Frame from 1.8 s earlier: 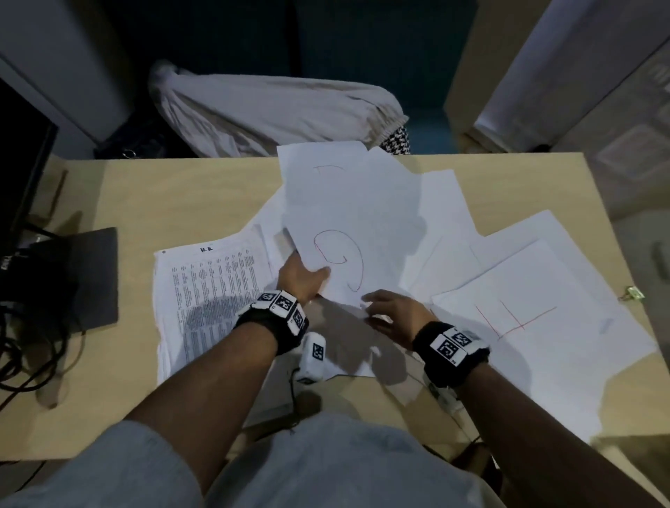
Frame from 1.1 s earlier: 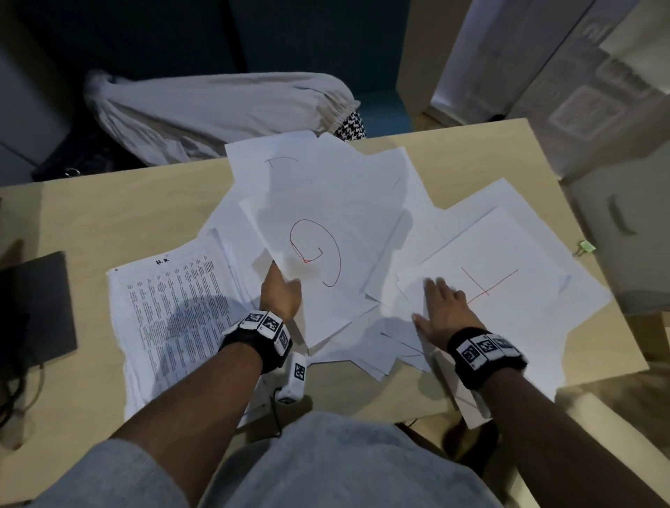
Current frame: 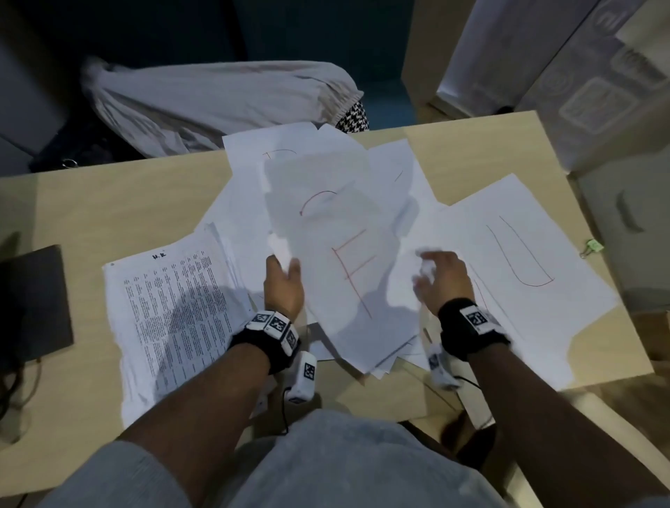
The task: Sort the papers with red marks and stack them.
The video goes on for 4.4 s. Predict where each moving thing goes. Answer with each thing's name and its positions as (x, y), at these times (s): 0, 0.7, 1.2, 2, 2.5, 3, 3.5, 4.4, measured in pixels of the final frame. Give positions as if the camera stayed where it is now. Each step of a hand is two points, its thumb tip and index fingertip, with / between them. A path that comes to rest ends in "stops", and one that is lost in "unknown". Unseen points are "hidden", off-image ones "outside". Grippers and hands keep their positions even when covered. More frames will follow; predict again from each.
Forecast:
stack of red-lettered papers: (330, 230) (317, 242) (316, 255) (303, 261) (304, 275) (322, 280) (330, 274) (341, 277)
sheet with red F: (354, 272) (327, 271) hidden hidden hidden hidden hidden hidden
sheet with red H: (497, 309) (470, 292) (322, 279) (297, 276) (292, 278) hidden hidden hidden
sheet with red V: hidden hidden (466, 282) (439, 275) (347, 253) (322, 280) (331, 274) hidden
sheet with red U: (521, 255) (521, 255) (521, 255) (521, 255) (521, 255) (485, 267) (470, 267) (359, 249)
left hand: (296, 259)/(281, 259) (285, 270)/(277, 263) (294, 256)/(289, 254) (270, 271)/(245, 259) (287, 250)/(279, 249) (285, 278)/(260, 255) (286, 274)/(252, 238) (310, 279)/(270, 248)
right hand: (414, 276)/(424, 253) (420, 289)/(432, 285) (304, 252)/(313, 248) (380, 273)/(392, 258) (308, 219)/(323, 210) (430, 270)/(457, 247) (403, 266)/(405, 256) (429, 264)/(430, 253)

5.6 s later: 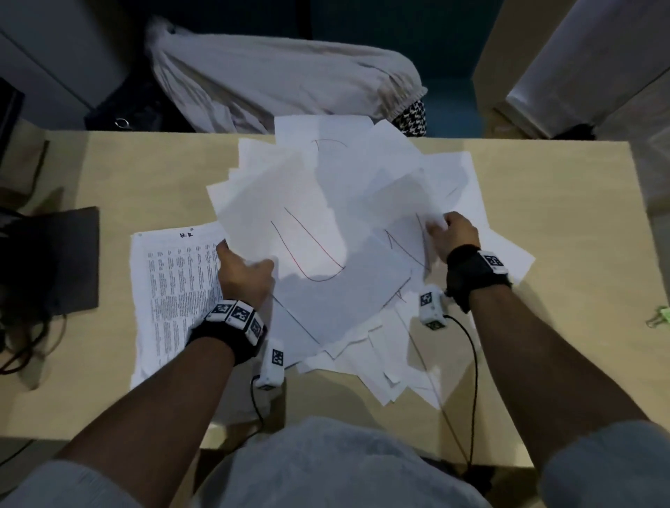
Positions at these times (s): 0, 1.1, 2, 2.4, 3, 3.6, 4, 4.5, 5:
stack of red-lettered papers: (306, 251) (306, 267) (306, 275) (317, 274) (328, 276) (309, 259) (303, 261) (312, 267) (314, 279)
sheet with red U: (309, 249) (301, 256) (296, 272) (304, 276) hidden hidden hidden hidden hidden
sheet with red W: (406, 243) (376, 233) (370, 252) (469, 258) (357, 260) (304, 249) (297, 249) (308, 255) (313, 272)
sheet with red D: (330, 155) (330, 155) (330, 155) (330, 155) (330, 155) (334, 155) (426, 184) stops
left hand: (270, 259)/(234, 241) (266, 276)/(245, 253) (280, 276)/(248, 257) (279, 271)/(261, 250) (292, 243)/(281, 245) (279, 268)/(252, 252) (274, 269)/(248, 252) (284, 273)/(253, 253) (277, 282)/(261, 260)
right hand: (430, 222)/(438, 226) (382, 234)/(393, 230) (373, 254)/(379, 249) (508, 225)/(522, 212) (384, 238)/(397, 232) (393, 223)/(403, 178) (431, 229)/(459, 218) (391, 239)/(391, 237) (440, 261)/(489, 235)

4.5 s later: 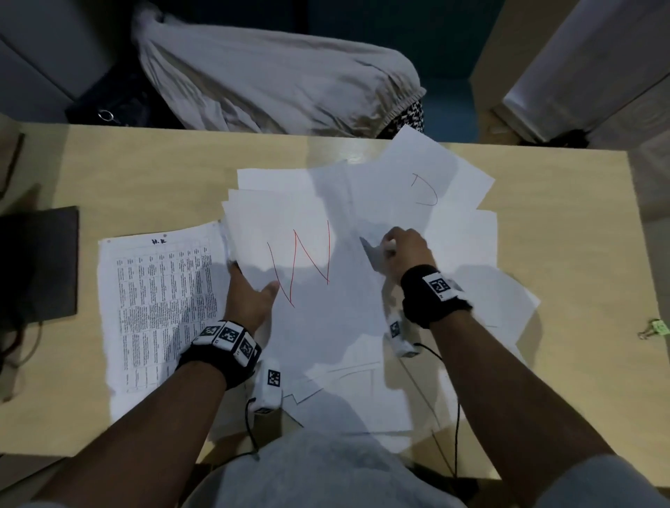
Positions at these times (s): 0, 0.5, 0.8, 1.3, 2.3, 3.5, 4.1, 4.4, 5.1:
stack of red-lettered papers: (304, 274) (306, 287) (305, 291) (305, 292) (276, 264) (285, 277) (298, 292) (298, 286) (302, 288)
sheet with red W: (300, 262) (305, 280) (301, 281) (300, 282) (271, 255) (284, 266) (292, 265) hidden hidden
sheet with red Y: hidden (419, 314) (414, 314) (415, 314) (416, 278) (542, 271) (430, 295) (456, 297) (424, 270)
sheet with red Z: hidden hidden hidden hidden hidden (430, 248) (347, 309) (338, 273) (313, 304)
left hand: (275, 280)/(243, 259) (268, 290)/(251, 267) (274, 297)/(250, 274) (274, 295)/(248, 274) (248, 281)/(223, 265) (258, 286)/(232, 266) (284, 294)/(260, 273) (264, 295)/(232, 275) (276, 280)/(245, 272)
right hand: (386, 247)/(386, 246) (435, 271)/(485, 245) (427, 292)/(460, 270) (436, 288)/(458, 264) (407, 239)/(408, 217) (583, 242)/(598, 240) (447, 252)/(444, 238) (484, 259)/(493, 247) (477, 272)/(487, 260)

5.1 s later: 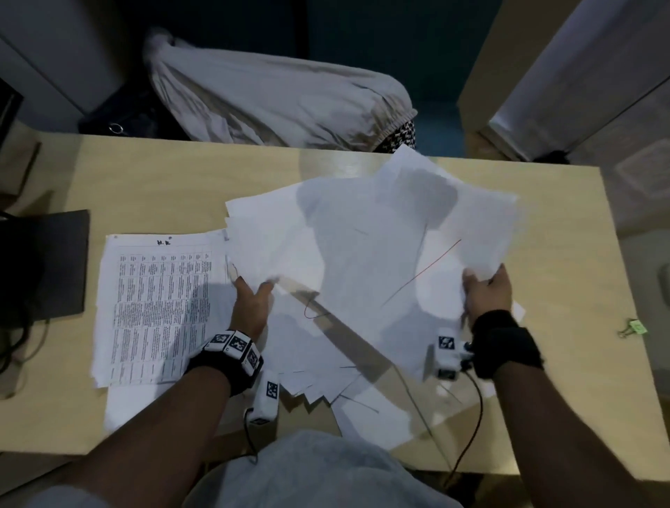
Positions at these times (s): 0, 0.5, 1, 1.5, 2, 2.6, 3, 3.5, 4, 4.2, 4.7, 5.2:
stack of red-lettered papers: (304, 288) (306, 287) (302, 288) (299, 286) (304, 286) (331, 285) (326, 285) (328, 281) (266, 289) (258, 296) (264, 289) (252, 301)
sheet with red Y: (419, 272) (408, 297) (389, 301) (397, 294) (365, 275) (388, 295) (361, 292) (337, 291) (277, 296) (267, 300) (272, 299) (247, 313)
sheet with red O: hidden hidden hidden hidden hidden hidden (452, 292) (452, 292) (433, 292) (434, 295) (480, 209) (406, 202)
left hand: (279, 280)/(250, 274) (274, 293)/(250, 275) (292, 294)/(255, 269) (292, 295)/(246, 271) (286, 290)/(247, 266) (283, 290)/(265, 264) (282, 279)/(268, 261) (301, 285)/(295, 265) (243, 282)/(227, 286) (228, 289)/(210, 295) (232, 289)/(220, 280) (218, 296)/(216, 302)
right hand: (467, 272)/(477, 262) (448, 282)/(458, 279) (431, 277)/(427, 268) (403, 249)/(407, 231) (381, 239)/(387, 237) (429, 282)/(461, 284) (404, 277)/(413, 275) (377, 245)/(395, 228) (433, 282)/(467, 245) (444, 286)/(463, 265) (506, 227)/(508, 223) (432, 212)/(444, 214)

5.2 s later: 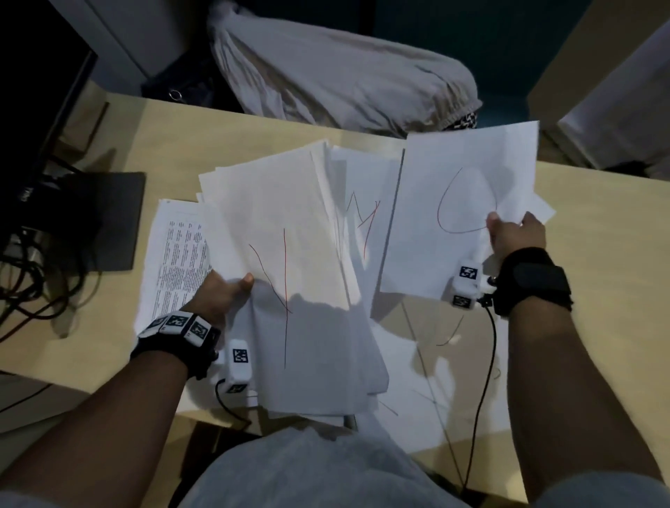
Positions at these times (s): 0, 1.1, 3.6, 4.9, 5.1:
stack of red-lettered papers: (288, 283) (293, 284) (319, 288) (292, 298) (290, 298)
sheet with red Y: (283, 293) (291, 298) (317, 302) (297, 301) (293, 301)
sheet with red O: (467, 202) (375, 243) (651, 204) (460, 237) (472, 281)
left hand: (257, 273)/(253, 278) (262, 279)/(255, 271) (280, 284)/(280, 268) (260, 283)/(243, 275) (256, 287)/(233, 276)
right hand: (491, 216)/(502, 219) (378, 257)/(425, 248) outside (485, 237)/(499, 229) (493, 259)/(502, 240)

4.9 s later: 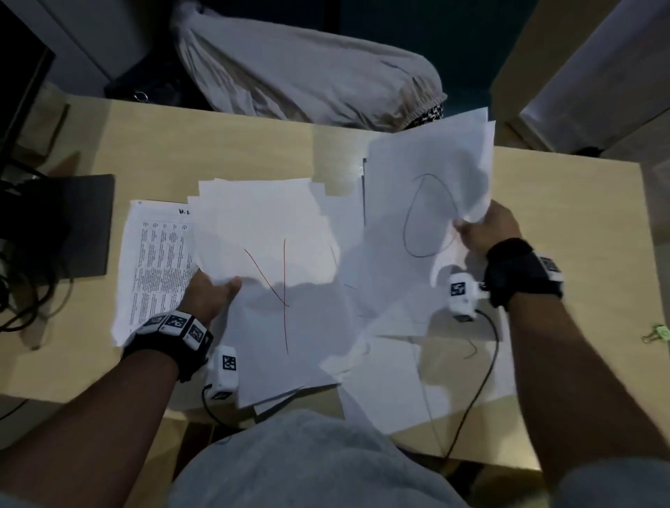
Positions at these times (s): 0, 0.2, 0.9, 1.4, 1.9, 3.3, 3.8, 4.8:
stack of red-lettered papers: (274, 291) (273, 291) (275, 294) (271, 298) (261, 298) (214, 288) (247, 293) (274, 301)
sheet with red Y: (280, 293) (276, 294) (280, 298) (271, 306) (261, 308) (217, 301) (247, 304) (272, 312)
sheet with red O: (430, 217) (445, 261) (431, 271) (477, 271) (422, 341) (392, 246) (345, 258) (424, 358)
left hand: (240, 277)/(223, 271) (237, 282)/(213, 273) (242, 287)/(223, 282) (233, 288)/(215, 283) (228, 291)/(214, 294) (186, 293)/(172, 295) (210, 295)/(196, 292) (235, 296)/(224, 289)
right hand: (456, 219)/(468, 211) (465, 240)/(472, 221) (439, 245)/(445, 219) (493, 247)/(498, 246) (406, 314)/(396, 294) (416, 236)/(426, 229) (357, 274)/(393, 262) (423, 351)/(395, 309)

